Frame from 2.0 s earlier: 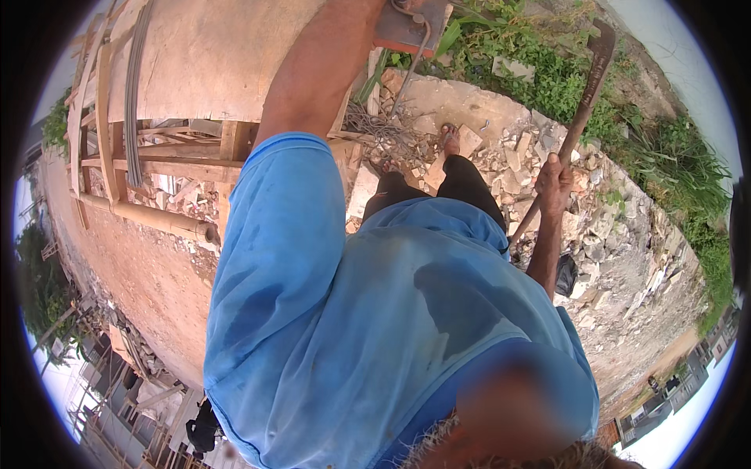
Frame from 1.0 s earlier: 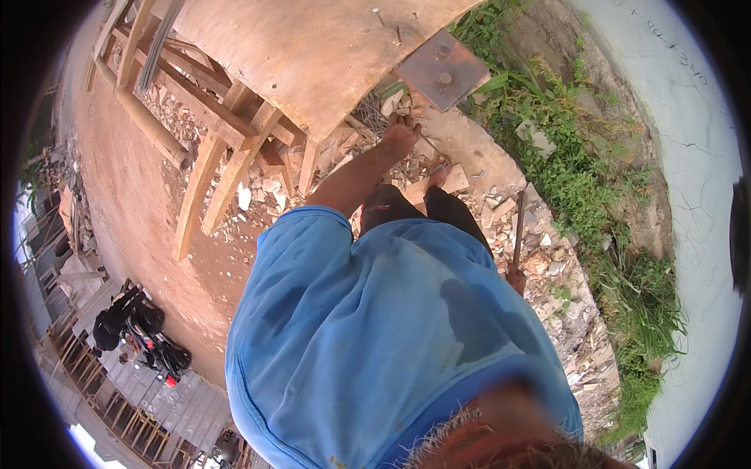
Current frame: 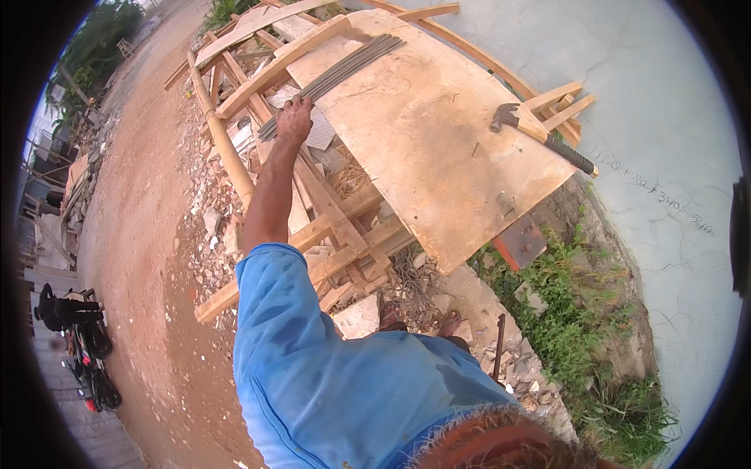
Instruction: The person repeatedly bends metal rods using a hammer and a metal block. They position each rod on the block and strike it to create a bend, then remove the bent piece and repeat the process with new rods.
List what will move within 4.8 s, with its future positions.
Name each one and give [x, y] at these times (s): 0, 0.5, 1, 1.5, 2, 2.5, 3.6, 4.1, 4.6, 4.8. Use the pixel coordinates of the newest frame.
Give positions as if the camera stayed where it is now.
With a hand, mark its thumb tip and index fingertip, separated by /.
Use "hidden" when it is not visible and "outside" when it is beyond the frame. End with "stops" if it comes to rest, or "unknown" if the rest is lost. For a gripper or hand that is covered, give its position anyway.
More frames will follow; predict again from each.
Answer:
rusty metal bending lever: [498, 361] [504, 374] [617, 275] [580, 285] [574, 283] [567, 311] [588, 274] [588, 275] [588, 276] [589, 282]
thin steel rod: hidden hidden [514, 230] [528, 240] [523, 239] [521, 245] [524, 261] [524, 261] [528, 260] [529, 264]
left hand: [309, 111]/[308, 101] [308, 98]/[297, 99] [478, 200]/[477, 190] [511, 206]/[510, 193] [515, 225]/[509, 208] [514, 216]/[511, 208] [511, 215]/[504, 208] [510, 213]/[504, 208] [529, 316]/[525, 312] [540, 349]/[543, 358]
right hand: [498, 375]/[492, 388] [492, 376]/[484, 386] [587, 304]/[592, 299] [562, 317]/[563, 320] [558, 318]/[558, 323] [547, 330]/[546, 334] [598, 283]/[606, 278] [606, 288]/[613, 288] [617, 288]/[619, 287] [615, 299]/[617, 297]

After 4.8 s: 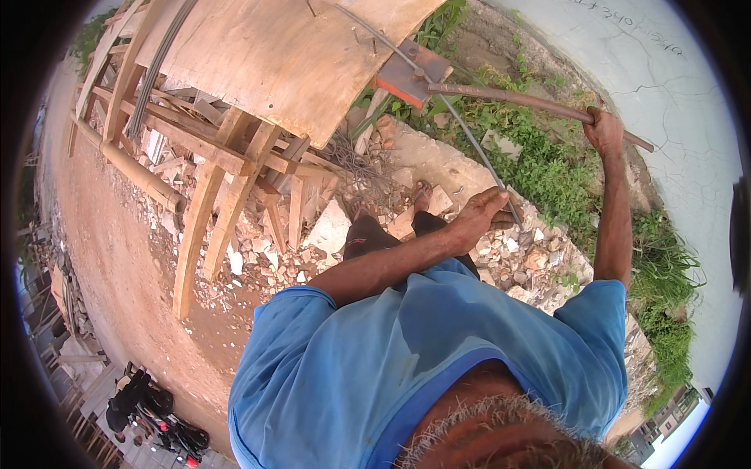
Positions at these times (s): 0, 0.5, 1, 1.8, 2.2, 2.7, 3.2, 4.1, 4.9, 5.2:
rusty metal bending lever: [546, 106] [520, 206] [484, 250] [437, 260] [473, 233] [436, 108] [526, 127] [470, 71] [457, 68] [478, 73]
thin steel rod: [442, 97] [427, 99] [420, 95] [416, 88] [428, 85] [435, 73] [500, 42] [401, 49] [391, 56] [391, 57]
left hand: [504, 196]/[513, 205] [393, 199]/[395, 217] [358, 174]/[353, 175] [333, 146]/[334, 139] [345, 163]/[339, 170] [361, 173]/[354, 174] [421, 195]/[416, 188] [348, 58]/[348, 50] [358, 59]/[357, 50] [359, 60]/[358, 50]
right hand: [585, 119]/[588, 117] [523, 243]/[536, 257] [477, 267]/[492, 277] [429, 268]/[441, 277] [459, 260]/[470, 273] [394, 128]/[402, 120] [446, 141]/[452, 127] [446, 88]/[448, 93] [440, 89]/[444, 95] [470, 99]/[477, 106]

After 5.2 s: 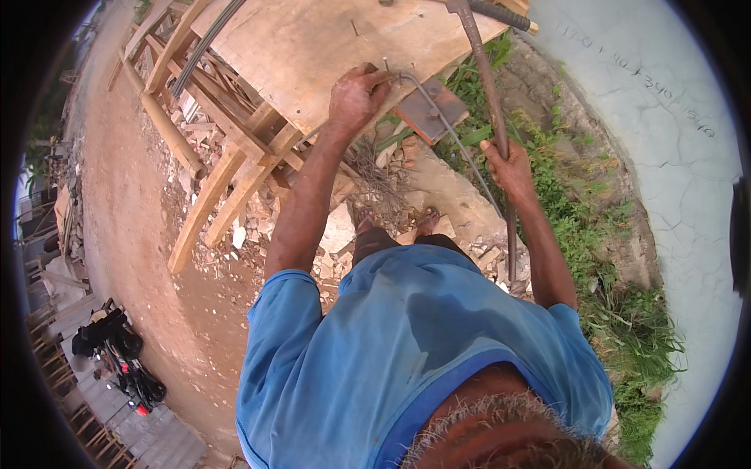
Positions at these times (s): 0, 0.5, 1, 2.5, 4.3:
rusty metal bending lever: [498, 121] [550, 182] [552, 151] [507, 247] [456, 179]
thin steel rod: [420, 88] [425, 94] [422, 92] [439, 97] [443, 96]
left hand: [388, 86]/[390, 76] [388, 85]/[391, 76] [388, 84]/[392, 76] [397, 78]/[404, 70] [410, 86]/[410, 77]
right hand: [483, 145]/[489, 152] [561, 201]/[571, 198] [571, 162]/[578, 158] [500, 256]/[515, 271] [430, 184]/[430, 200]

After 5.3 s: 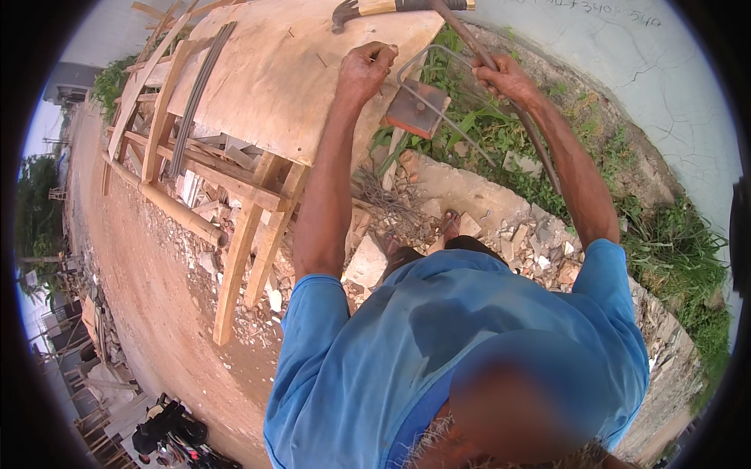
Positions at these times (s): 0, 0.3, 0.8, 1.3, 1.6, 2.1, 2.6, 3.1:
rusty metal bending lever: [499, 73] [464, 51] [480, 68] [540, 112] [529, 89] [534, 104] [541, 160] [518, 213]
thin steel rod: [413, 61] [398, 81] [424, 119] [432, 119] [432, 118] [430, 118] [432, 114] [448, 121]
left hand: [395, 52]/[391, 58] [416, 53]/[409, 48] [466, 72]/[452, 71] [474, 79]/[455, 76] [477, 80]/[455, 76] [479, 82]/[454, 78] [476, 74]/[454, 70] [483, 67]/[462, 57]
right hand: [475, 71]/[474, 69] [462, 66]/[462, 64] [475, 84]/[476, 86] [559, 114]/[568, 110] [548, 86]/[554, 80] [550, 100]/[557, 97] [558, 172]/[561, 169] [521, 239]/[526, 239]

